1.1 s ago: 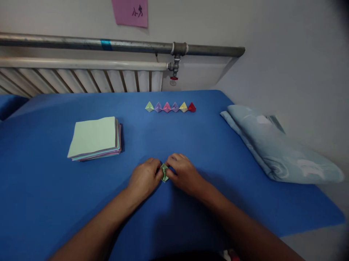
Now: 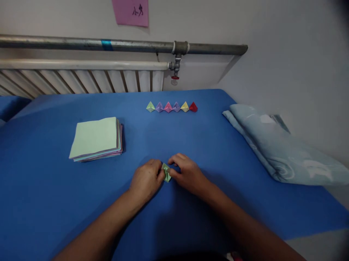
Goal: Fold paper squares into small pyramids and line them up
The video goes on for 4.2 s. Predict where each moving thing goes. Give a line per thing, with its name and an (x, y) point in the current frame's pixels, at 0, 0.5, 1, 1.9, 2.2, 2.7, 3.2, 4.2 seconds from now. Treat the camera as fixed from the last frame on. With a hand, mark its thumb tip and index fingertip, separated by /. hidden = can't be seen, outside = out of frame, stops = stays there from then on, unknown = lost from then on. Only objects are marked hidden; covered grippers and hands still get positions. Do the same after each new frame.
left hand: (162, 169)/(161, 172) (163, 168)/(161, 172) (162, 171)/(161, 172) (156, 165)/(157, 166) (159, 175)/(162, 176) (161, 175)/(164, 178) (164, 177)/(168, 177) (159, 170)/(157, 171)
right hand: (169, 167)/(168, 168) (169, 167)/(169, 170) (168, 172)/(166, 167) (174, 163)/(173, 166) (176, 176)/(169, 176) (174, 177)/(168, 178) (175, 172)/(170, 176) (177, 167)/(173, 171)

